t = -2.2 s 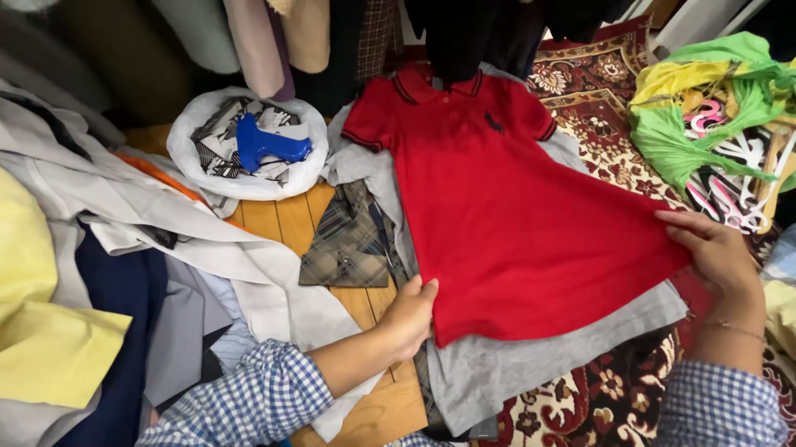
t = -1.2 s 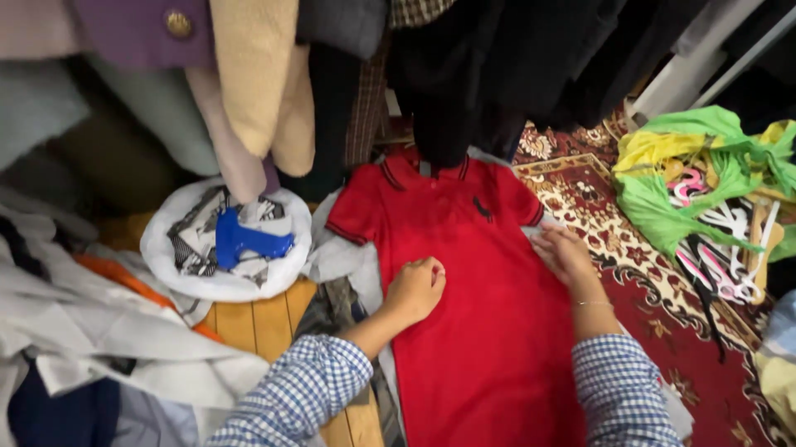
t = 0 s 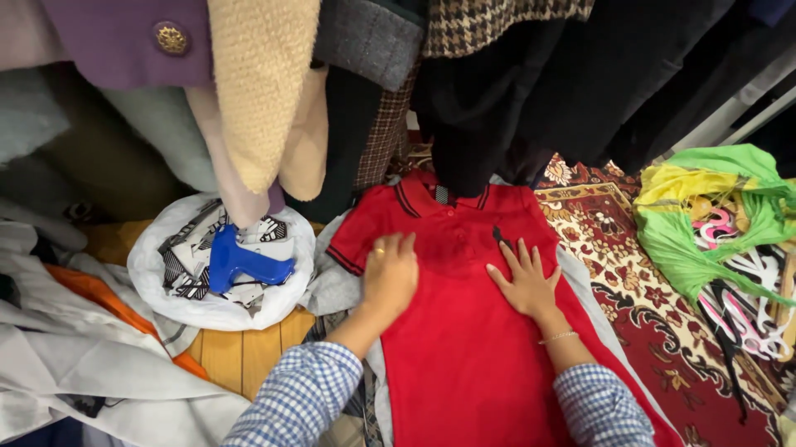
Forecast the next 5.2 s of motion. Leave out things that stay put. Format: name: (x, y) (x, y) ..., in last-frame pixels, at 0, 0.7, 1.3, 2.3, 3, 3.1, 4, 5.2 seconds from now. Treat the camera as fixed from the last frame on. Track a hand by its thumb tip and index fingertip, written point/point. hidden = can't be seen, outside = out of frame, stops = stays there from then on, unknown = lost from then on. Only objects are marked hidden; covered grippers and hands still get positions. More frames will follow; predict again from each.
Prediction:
left hand: (411, 256)/(413, 235) (326, 216)/(331, 218) (446, 329)/(425, 287) outside outside outside (469, 401)/(464, 354) (472, 398)/(465, 351)
right hand: (488, 266)/(499, 243) (491, 266)/(503, 245) (461, 309)/(471, 273) outside/(522, 407) outside outside (500, 386)/(504, 345) (544, 291)/(565, 276)

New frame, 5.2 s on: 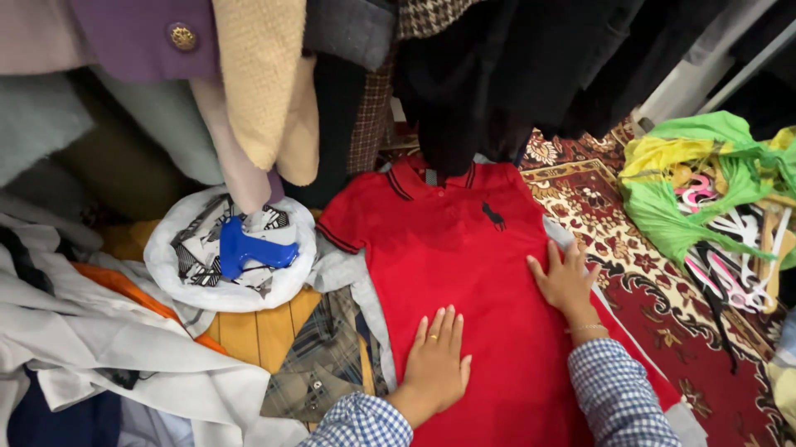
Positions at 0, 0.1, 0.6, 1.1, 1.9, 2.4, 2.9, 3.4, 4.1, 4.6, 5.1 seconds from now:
red polo shirt: (475, 304) (475, 304) (475, 304) (475, 304) (472, 305) (473, 308) (358, 351) stops
left hand: (470, 358)/(460, 316) (470, 352)/(459, 315) (467, 271)/(452, 242) (445, 276)/(432, 240) (361, 258)/(349, 220) (346, 231)/(345, 232) (409, 263)/(397, 236) (381, 287)/(360, 262) outside outside outside
right hand: (529, 256)/(549, 242) (513, 251)/(529, 229) (476, 258)/(476, 235) (477, 257)/(479, 234) (499, 260)/(506, 242) (502, 262)/(509, 243) (416, 264)/(423, 238) (415, 258)/(427, 236) (45, 419)/(15, 374) outside outside

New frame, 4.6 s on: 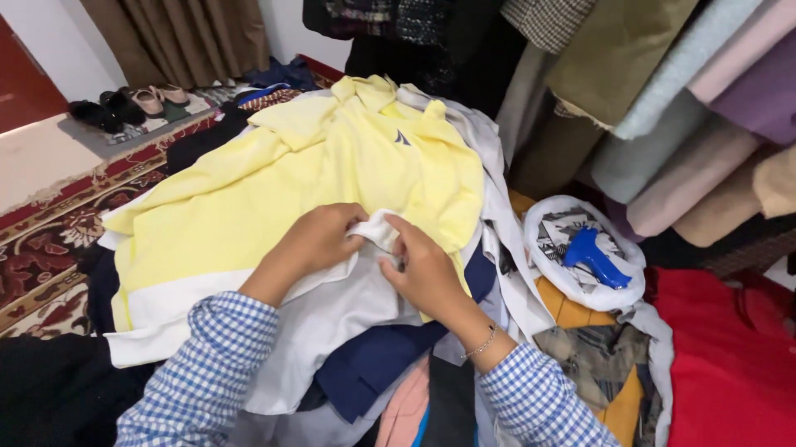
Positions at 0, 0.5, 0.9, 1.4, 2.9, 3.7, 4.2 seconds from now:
yellow zip-neck shirt: (298, 199) (305, 212) (314, 223) (339, 228) (429, 254) (609, 327) (722, 304)
left hand: (361, 238)/(366, 221) (415, 264)/(419, 255) (458, 276)/(456, 269) (327, 180)/(319, 163) (349, 155)/(345, 136) (507, 179)/(520, 152) (585, 152)/(583, 144)
right hand: (383, 266)/(386, 216) (427, 267)/(421, 248) (464, 303)/(457, 295) (497, 316)/(483, 306) (676, 299)/(654, 266) outside outside

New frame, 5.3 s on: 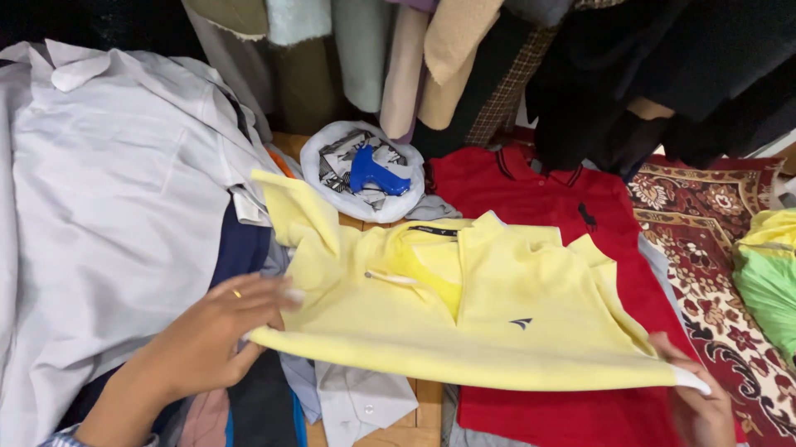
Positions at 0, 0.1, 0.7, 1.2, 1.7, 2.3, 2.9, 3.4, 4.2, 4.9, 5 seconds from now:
yellow zip-neck shirt: (466, 323) (460, 324) (456, 349) (421, 268) stops
blue tagging gun: (374, 174) (374, 174) (374, 174) (374, 174) (367, 170) (384, 156) (441, 207) (441, 206) (427, 215) stops
black-and-white paper tag: hidden hidden hidden hidden hidden hidden (368, 194) (376, 183) (396, 197) stops
left hand: (249, 340)/(298, 312) (261, 346)/(277, 338) (318, 406)/(296, 354) (398, 173)/(403, 173) (321, 180)/(327, 166) (339, 191)/(346, 176) (356, 198)/(370, 191) (376, 190)/(379, 181) (394, 188)/(394, 185) (402, 198)/(405, 186) (403, 199)/(407, 188)
right hand: (674, 386)/(664, 367) (667, 389)/(659, 375) (618, 406)/(611, 397) (434, 216)/(434, 209) (381, 183)/(382, 165) (393, 176)/(401, 160) (449, 225)/(412, 209) (433, 221)/(416, 199) (414, 217)/(403, 212) (415, 216)/(402, 210) (416, 213)/(407, 221)

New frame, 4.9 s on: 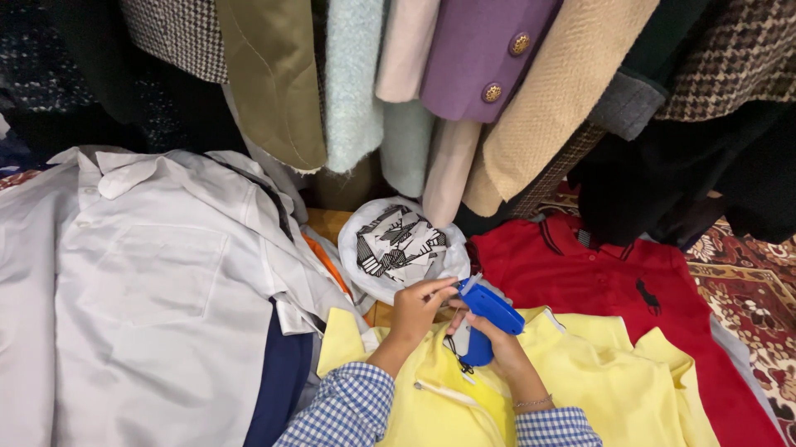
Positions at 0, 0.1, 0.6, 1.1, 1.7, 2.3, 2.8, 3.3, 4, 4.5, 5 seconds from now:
yellow zip-neck shirt: (498, 410) (498, 410) (498, 410) (498, 410) (498, 410) (526, 437) (523, 430) stops
blue tagging gun: (485, 318) (484, 318) (538, 332) (667, 383) (582, 371) (585, 392) stops
black-and-white paper tag: (450, 292) (452, 293) (505, 304) (619, 337) (542, 347) (528, 345) stops
left hand: (452, 292)/(455, 278) (454, 293)/(457, 281) (507, 288)/(511, 278) (484, 313)/(493, 302) (521, 369)/(527, 357) (517, 355)/(516, 334) (521, 347)/(522, 337) (527, 337)/(532, 339) (529, 335)/(531, 340) (530, 334)/(533, 340) (534, 338)/(538, 339)
right hand: (468, 313)/(451, 303) (469, 309)/(457, 316) (518, 303)/(507, 298) (663, 348)/(607, 313) (575, 352)/(541, 328) (576, 366)/(550, 357) (576, 367)/(554, 358) (571, 369)/(553, 366) stops

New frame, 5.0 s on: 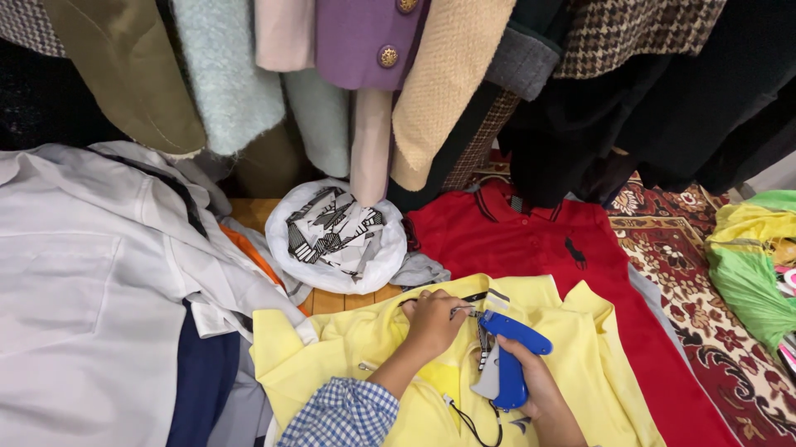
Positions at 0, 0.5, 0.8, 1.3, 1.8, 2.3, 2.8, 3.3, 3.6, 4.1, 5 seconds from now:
black-and-white paper tag: (464, 310) (467, 313) (466, 312) (466, 314) (461, 313) (464, 311) (464, 316) (468, 323) (478, 332) stops
left hand: (467, 308)/(472, 309) (464, 314)/(471, 308) (463, 308)/(472, 309) (448, 307)/(458, 311) (363, 252)/(365, 228) (469, 315)/(465, 306) (468, 319)/(468, 314) (474, 322)/(474, 317) (479, 329)/(482, 319) (476, 328)/(482, 321) (474, 330)/(481, 328)
right hand: (499, 335)/(484, 335) (498, 337)/(485, 336) (499, 336)/(482, 338) (499, 337)/(482, 336) (499, 337)/(483, 337) (498, 337)/(483, 335) (499, 337)/(485, 336) (500, 341)/(485, 340) (504, 343)/(481, 336) (503, 342)/(494, 346) (502, 339)/(493, 368)

